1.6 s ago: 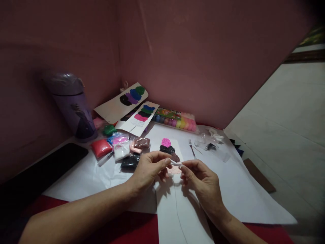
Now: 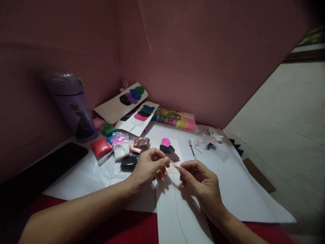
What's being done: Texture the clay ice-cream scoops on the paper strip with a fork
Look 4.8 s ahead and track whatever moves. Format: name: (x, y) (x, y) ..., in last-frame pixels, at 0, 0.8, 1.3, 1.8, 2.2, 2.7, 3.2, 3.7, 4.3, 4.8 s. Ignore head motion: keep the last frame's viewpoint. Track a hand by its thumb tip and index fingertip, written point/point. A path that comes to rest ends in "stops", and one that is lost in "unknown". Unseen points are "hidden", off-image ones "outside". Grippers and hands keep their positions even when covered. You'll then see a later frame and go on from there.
small piece of white clay: (175, 165) (178, 172) (177, 171) (177, 166) (176, 173) (177, 171) stops
left hand: (173, 158)/(166, 160) (182, 170)/(179, 167) (182, 171)/(176, 170) (174, 160)/(169, 162) (178, 164)/(172, 164) (180, 163)/(175, 171) (177, 159)/(170, 169) (178, 161)/(171, 169) (181, 169)/(174, 171) (182, 171)/(179, 175)
right hand: (181, 169)/(181, 170) (179, 174)/(175, 167) (178, 174)/(178, 176) (181, 168)/(181, 170) (178, 176)/(178, 173) (178, 173)/(176, 169) (179, 174)/(179, 174) stops

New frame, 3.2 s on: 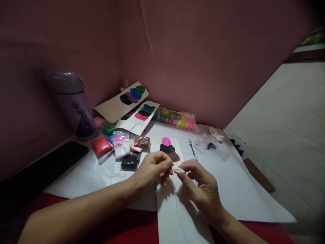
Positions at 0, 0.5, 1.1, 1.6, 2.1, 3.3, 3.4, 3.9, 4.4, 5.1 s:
left hand: (177, 159)/(171, 168) (178, 161)/(171, 168) (182, 168)/(174, 170) (183, 170)/(179, 174) (183, 170)/(175, 172) (179, 165)/(174, 169) (179, 163)/(176, 171) (181, 166)/(175, 162) (185, 169)/(177, 170) (183, 169)/(176, 169)

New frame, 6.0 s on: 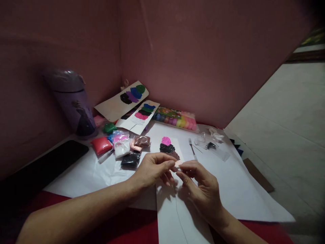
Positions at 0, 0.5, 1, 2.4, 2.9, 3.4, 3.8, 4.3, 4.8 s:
left hand: (181, 161)/(178, 165) (180, 162)/(176, 167) (181, 165)/(178, 167) (183, 167)/(175, 164) (182, 165)/(175, 171) (182, 165)/(177, 172) (181, 165)/(181, 161) (185, 172)/(177, 176) (184, 167)/(178, 175)
right hand: (180, 173)/(179, 170) (180, 172)/(178, 170) (181, 171)/(178, 166) (178, 175)/(174, 170) (179, 174)/(177, 169) (180, 174)/(176, 167) (179, 173)/(175, 165) (180, 175)/(177, 172) (180, 174)/(177, 171)

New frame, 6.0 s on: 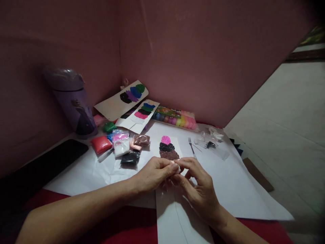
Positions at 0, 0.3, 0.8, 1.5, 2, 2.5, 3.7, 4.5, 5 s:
left hand: (182, 164)/(175, 181) (182, 163)/(174, 181) (183, 165)/(175, 181) (181, 164)/(174, 182) (181, 164)/(176, 182) (183, 164)/(176, 183) (188, 175)/(178, 180) (186, 169)/(180, 175) (184, 166)/(179, 182)
right hand: (178, 174)/(174, 163) (178, 173)/(174, 164) (177, 174)/(172, 167) (178, 175)/(173, 171) stops

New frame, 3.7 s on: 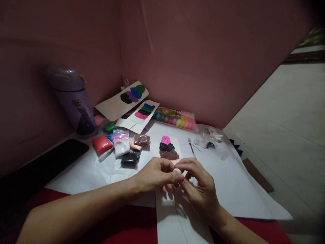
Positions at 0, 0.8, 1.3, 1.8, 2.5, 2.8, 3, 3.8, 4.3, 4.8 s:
left hand: (188, 174)/(178, 179) (186, 168)/(179, 174) (183, 165)/(179, 181) stops
right hand: (179, 174)/(175, 172) (179, 172)/(176, 169) (178, 173)/(174, 170) (178, 175)/(174, 165) (178, 175)/(173, 166) (177, 175)/(174, 164) (179, 173)/(175, 167) (177, 175)/(175, 164) (176, 175)/(176, 167) (179, 173)/(176, 171)

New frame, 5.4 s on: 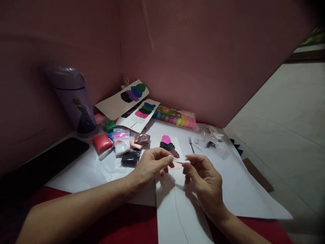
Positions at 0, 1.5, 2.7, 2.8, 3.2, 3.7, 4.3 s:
small piece of white clay: (180, 161) (176, 166) (177, 167) (178, 168) (177, 168) (179, 162) (177, 169)
left hand: (179, 156)/(174, 160) (179, 163)/(179, 165) (183, 168)/(180, 165) (183, 169)/(182, 170) (183, 169)/(179, 171) (181, 161)/(174, 164) (182, 170)/(180, 167)
right hand: (186, 163)/(187, 160) (179, 169)/(176, 165) (181, 169)/(176, 163) (181, 169)/(176, 163) (181, 169)/(177, 165) (185, 161)/(182, 161) (180, 166)/(179, 167)

